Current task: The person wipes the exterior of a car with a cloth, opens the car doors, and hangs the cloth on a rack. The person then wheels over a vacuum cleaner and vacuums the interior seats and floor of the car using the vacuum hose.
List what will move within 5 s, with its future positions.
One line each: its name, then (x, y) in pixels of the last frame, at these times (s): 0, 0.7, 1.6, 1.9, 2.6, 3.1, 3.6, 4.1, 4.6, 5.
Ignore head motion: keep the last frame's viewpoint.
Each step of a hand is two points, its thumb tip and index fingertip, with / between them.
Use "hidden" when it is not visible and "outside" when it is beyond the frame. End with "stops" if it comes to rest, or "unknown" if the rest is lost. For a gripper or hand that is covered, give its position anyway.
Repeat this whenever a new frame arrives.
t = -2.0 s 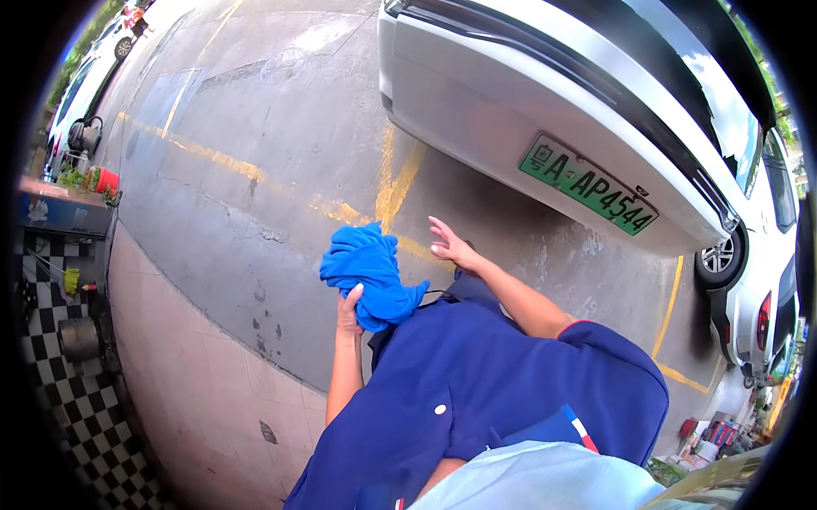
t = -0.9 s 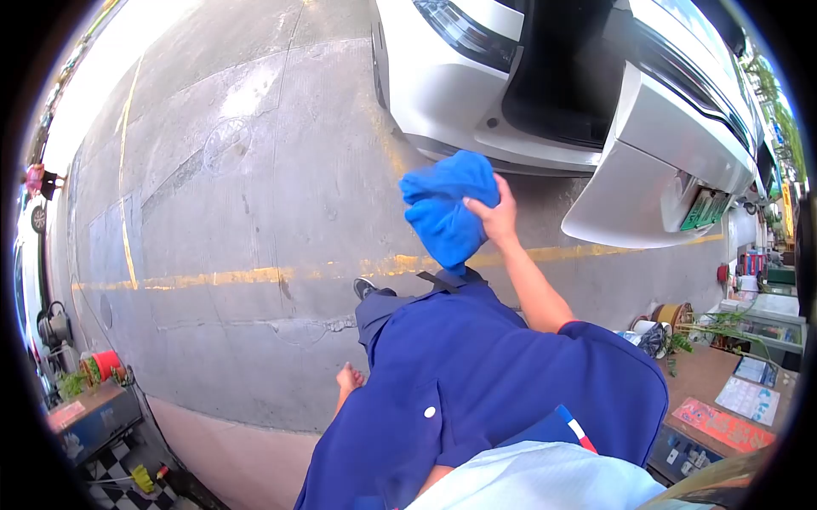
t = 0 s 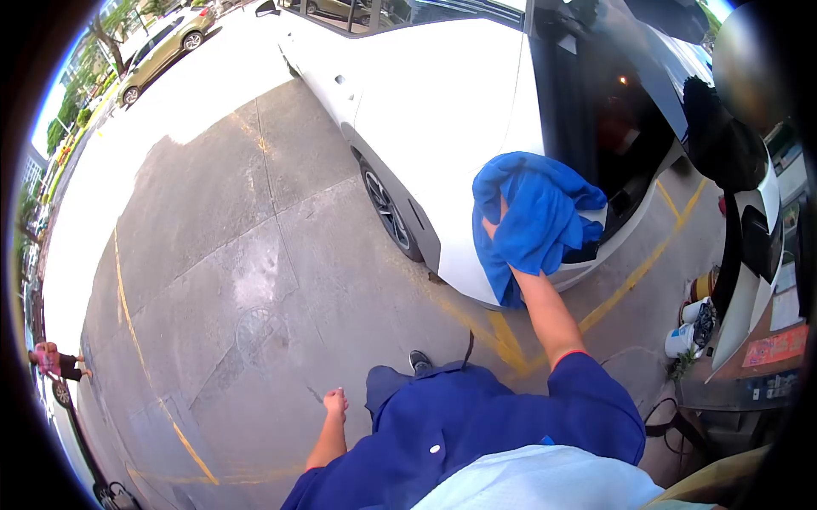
blue cloth: (534, 219) outside outside outside outside outside (326, 24) (313, 8) (314, 0) (302, 42)
left hand: (341, 385)/(341, 389) (247, 250)/(247, 253) (259, 146)/(260, 150) (253, 122)/(253, 125) (287, 67)/(287, 70) (265, 90)/(264, 92) (263, 84)/(263, 87) (270, 78)/(269, 82) (286, 39)/(291, 42) (293, 41)/(300, 45)
right hand: (485, 216)/(497, 187) outside outside outside outside outside (341, 12)/(346, 9) (308, 10)/(312, 6) outside (314, 34)/(320, 34)

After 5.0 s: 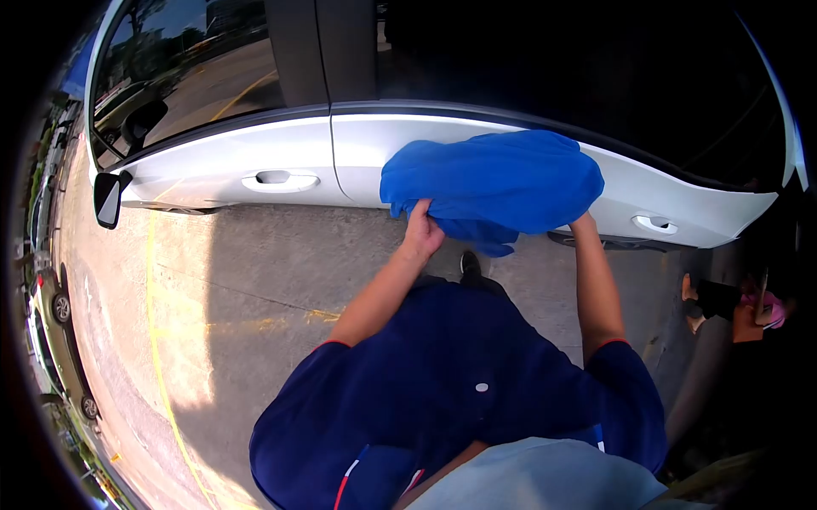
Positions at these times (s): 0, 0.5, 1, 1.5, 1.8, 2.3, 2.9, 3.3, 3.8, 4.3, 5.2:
blue cloth: (495, 181) (507, 123) (564, 153) (521, 153) (547, 98) (534, 101) (517, 132) (528, 171) (520, 110) (550, 141) (613, 171)
left hand: (428, 191)/(439, 183) (479, 150)/(489, 134) (505, 221)/(505, 205) (521, 240)/(521, 222) (522, 221)/(525, 206) (517, 227)/(523, 210) (518, 249)/(523, 230) (496, 251)/(500, 231) (518, 235)/(521, 221) (532, 251)/(534, 237) (554, 266)/(557, 242)
right hand: (559, 161)/(566, 152) (509, 11)/outside (587, 80)/(618, 69) (466, 124)/(469, 98) (484, 5)/outside outside (497, 48)/(517, 65) (560, 100)/(571, 111) (502, 36)/(515, 45) (501, 83)/(510, 94) (697, 121)/(701, 125)

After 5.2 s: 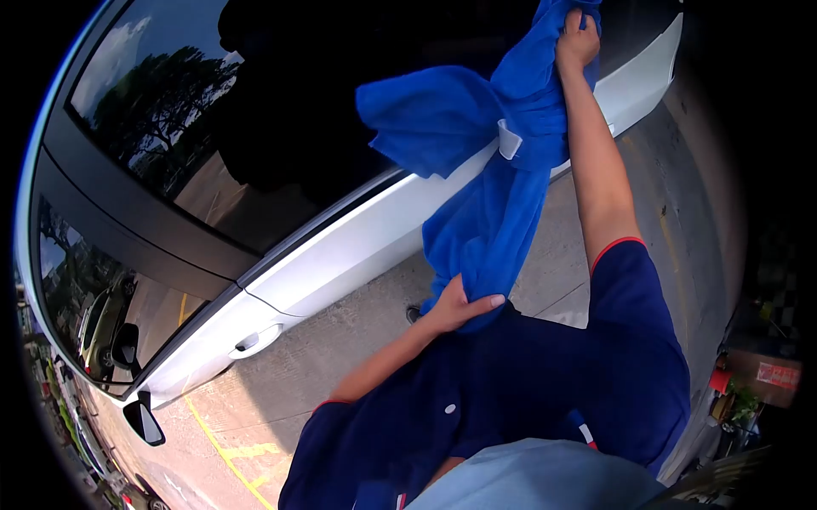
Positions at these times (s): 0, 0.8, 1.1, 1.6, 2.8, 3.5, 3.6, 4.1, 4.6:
blue cloth: (504, 153) (315, 265) (399, 272) (384, 260) (605, 106) (572, 158) (576, 168) (565, 217) (571, 210)
left hand: (498, 301)/(492, 267) (469, 350)/(461, 330) (473, 349)/(466, 324) (470, 317)/(459, 287) (600, 189)/(585, 174) (580, 215)/(567, 208) (584, 221)/(571, 214) (560, 266)/(547, 248) (591, 255)/(580, 238)
right hand: (559, 17)/(566, 17) (245, 276)/(233, 266) (371, 194)/(361, 179) (331, 246)/(319, 235) (619, 46)/(632, 43) (595, 114)/(606, 116) (584, 133)/(591, 135) (593, 162)/(579, 156) (574, 112)/(566, 112)

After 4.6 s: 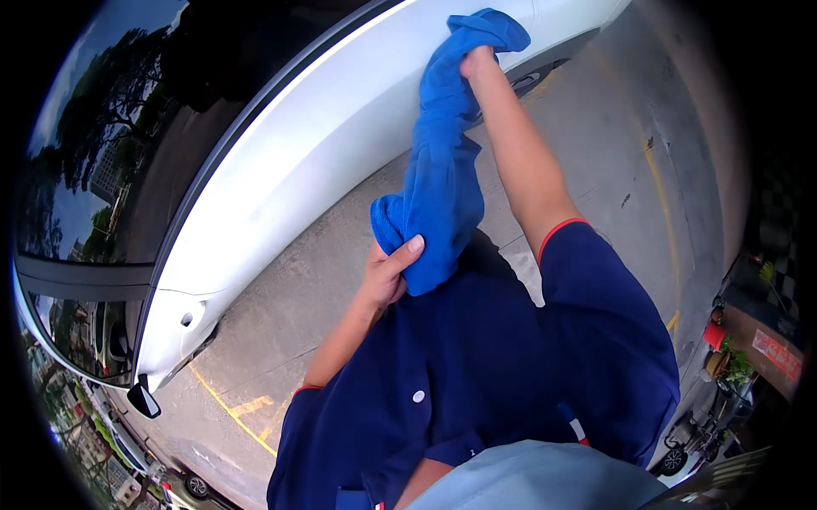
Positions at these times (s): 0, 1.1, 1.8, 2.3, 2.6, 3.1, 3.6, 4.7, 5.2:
blue cloth: (440, 159) (369, 239) (278, 326) (194, 245) (223, 286) (341, 198) (292, 260) (248, 279) (279, 272)
left hand: (419, 244)/(422, 210) (348, 296)/(364, 272) (301, 355)/(271, 340) (306, 337)/(298, 335) (394, 336)/(397, 334) (489, 325)/(494, 321) (460, 321)/(462, 316) (473, 325)/(478, 318) (409, 346)/(414, 340)
right hand: (472, 20)/(462, 22) (371, 143)/(354, 140) (284, 300)/(276, 269) (232, 259)/(191, 263) (214, 290)/(200, 310) (333, 198)/(325, 198) (277, 263)/(274, 276) (276, 266)/(274, 282) (275, 271)/(279, 271)

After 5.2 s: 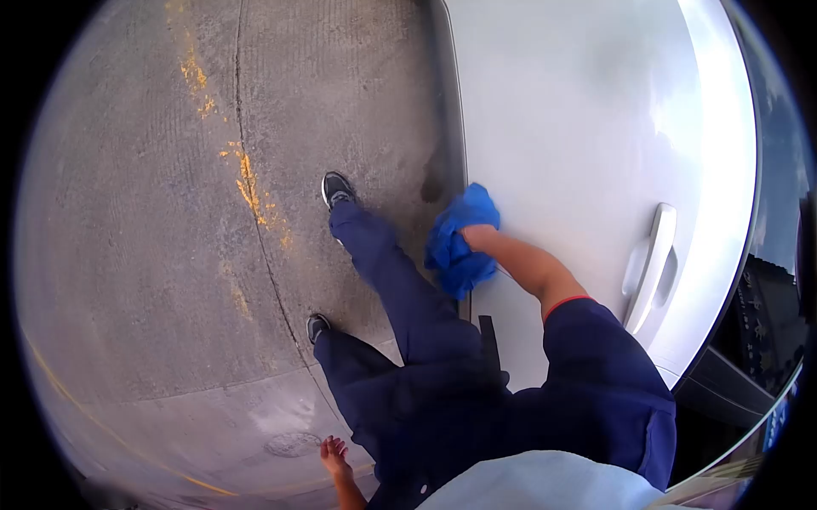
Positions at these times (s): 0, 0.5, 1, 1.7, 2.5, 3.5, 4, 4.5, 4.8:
blue cloth: (460, 240) (508, 268) (574, 310) (607, 237) (448, 31) (620, 402) (570, 452) (501, 472) (457, 480)
white front car door: (625, 166) (625, 166) (625, 166) (625, 166) (625, 166) (625, 166) (625, 166) (624, 87) (624, 57)
left hand: (325, 436)/(329, 436) (305, 399)/(313, 397) (259, 405)/(267, 402) (227, 392)/(237, 383) (246, 346)/(255, 345) (200, 409)/(208, 402) (633, 399)/(615, 358) (670, 298)/(657, 282) (663, 339)/(649, 320)
right hand: (471, 246)/(459, 235) (501, 40)/(486, 15) (588, 320)/(578, 306) (597, 256)/(573, 215) (452, 47)/(439, 42) (615, 447)/(635, 419) (550, 473)/(564, 471) (424, 502)/(420, 497) (417, 502)/(414, 495)

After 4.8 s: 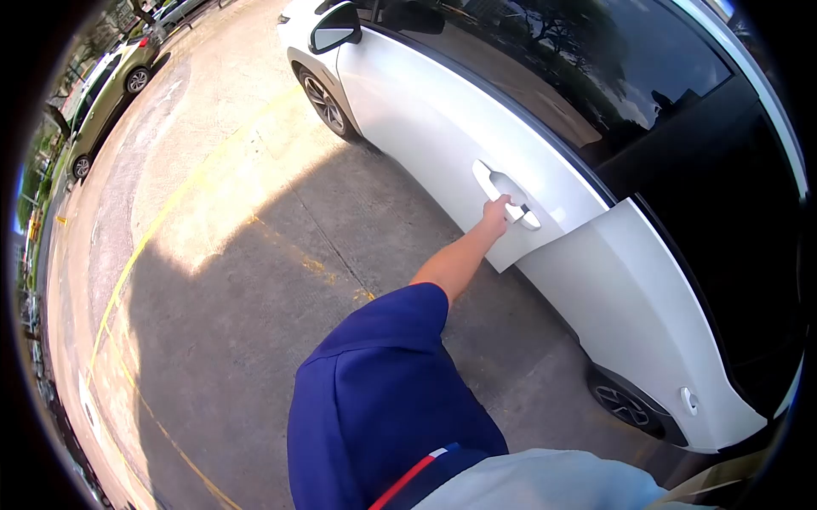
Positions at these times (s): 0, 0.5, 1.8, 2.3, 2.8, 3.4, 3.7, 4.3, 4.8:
blue cloth: (585, 403) (536, 443) (474, 466) (538, 459) (569, 435) outside outside outside outside
white front car door: (453, 127) (369, 179) (221, 188) (250, 163) stops
white rear car door: (651, 300) (651, 300) (651, 300) (651, 300) (651, 300) (668, 295) (659, 293) (627, 455) (545, 458)
left hand: (508, 195)/(506, 196) (317, 263)/(323, 256) (159, 289)/(165, 296) (551, 455)/(546, 461) (573, 425)/(574, 422) outside outside outside outside
right hand: (559, 437)/(561, 440) (541, 466)/(542, 464) (490, 480)/(495, 476) (522, 472)/(546, 462) (646, 445)/(653, 439) (686, 406)/(695, 399) (672, 407)/(681, 401) outside outside

